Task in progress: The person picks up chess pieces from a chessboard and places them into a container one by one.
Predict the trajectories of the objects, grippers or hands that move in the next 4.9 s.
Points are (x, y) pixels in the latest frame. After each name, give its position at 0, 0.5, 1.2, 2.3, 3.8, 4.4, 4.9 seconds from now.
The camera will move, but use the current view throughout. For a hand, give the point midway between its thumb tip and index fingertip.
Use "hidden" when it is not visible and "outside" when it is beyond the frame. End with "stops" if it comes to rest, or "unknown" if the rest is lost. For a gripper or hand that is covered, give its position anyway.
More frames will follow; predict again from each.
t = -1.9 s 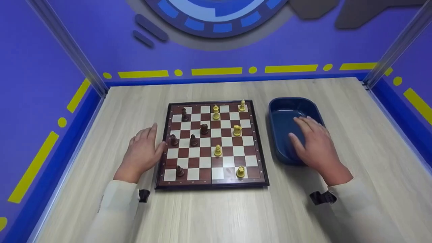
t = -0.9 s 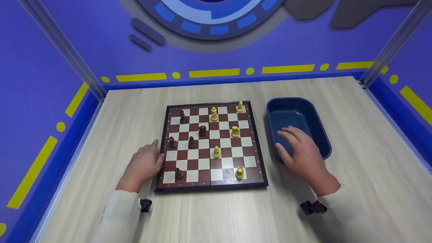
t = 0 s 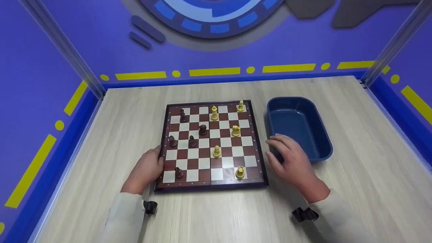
cream chess rook: (240, 173) (240, 173) (240, 173) (239, 173) (268, 135) (278, 133) (285, 133)
right hand: (269, 149) (258, 154) (248, 159) (239, 175) (270, 135) (281, 131) (286, 130)

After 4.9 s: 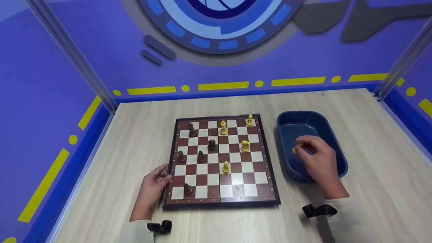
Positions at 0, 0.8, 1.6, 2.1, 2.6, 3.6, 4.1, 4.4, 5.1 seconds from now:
cream chess rook: (296, 148) (300, 172) hidden hidden hidden hidden hidden hidden hidden
cream chess pawn: (226, 167) (226, 167) (226, 167) (226, 167) (226, 167) (225, 166) (225, 167) (227, 162) (241, 157)
right hand: (298, 146) (293, 147) (261, 152) (247, 157) (235, 160) (225, 168) (226, 166) (228, 162) (241, 157)

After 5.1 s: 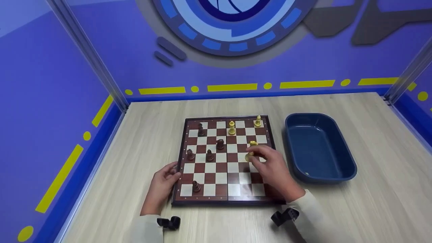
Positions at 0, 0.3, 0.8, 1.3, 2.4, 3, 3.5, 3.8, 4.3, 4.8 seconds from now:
cream chess pawn: (249, 156) (257, 153) (273, 150) (285, 148) (301, 149) hidden hidden hidden hidden hidden
right hand: (249, 156) (257, 153) (273, 149) (287, 148) (303, 148) (302, 147) (296, 145) (292, 143) (284, 141) (274, 141)

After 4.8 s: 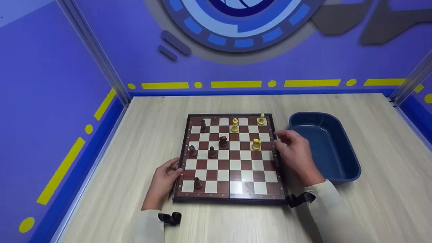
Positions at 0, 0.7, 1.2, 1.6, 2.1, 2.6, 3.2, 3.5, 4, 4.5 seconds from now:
cream chess knight: (257, 144) (257, 144) (257, 144) (255, 144) (256, 144) (259, 142) (267, 142) (272, 141) (283, 139) (294, 140)
right hand: (277, 139) (265, 141) (259, 142) (256, 143) (257, 142) (260, 141) (269, 140) (273, 139) (285, 138) (295, 138)

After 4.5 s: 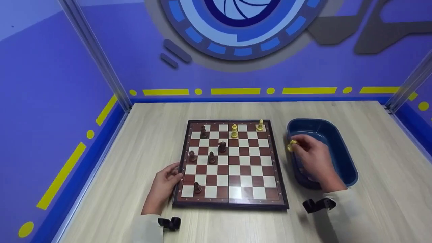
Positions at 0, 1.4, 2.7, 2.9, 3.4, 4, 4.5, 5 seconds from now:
cream chess knight: (292, 146) (300, 164) hidden hidden hidden hidden hidden hidden
right hand: (293, 144) (305, 146) (292, 136) (290, 134) (284, 130) (279, 126) (274, 124) (268, 123)

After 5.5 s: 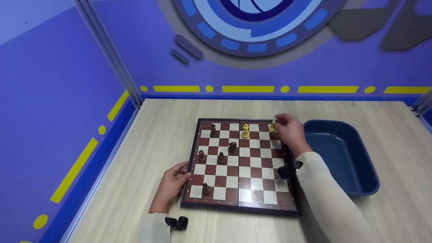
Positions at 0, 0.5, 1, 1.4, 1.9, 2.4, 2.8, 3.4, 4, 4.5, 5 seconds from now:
cream chess bishop: (273, 126) (272, 126) (272, 125) (272, 124) (274, 124) (277, 126) (281, 128) (288, 134) (298, 139) (307, 141) (318, 143)
right hand: (277, 123) (275, 123) (275, 123) (276, 121) (276, 122) (280, 124) (283, 127) (290, 133) (299, 137) (308, 140) (319, 142)

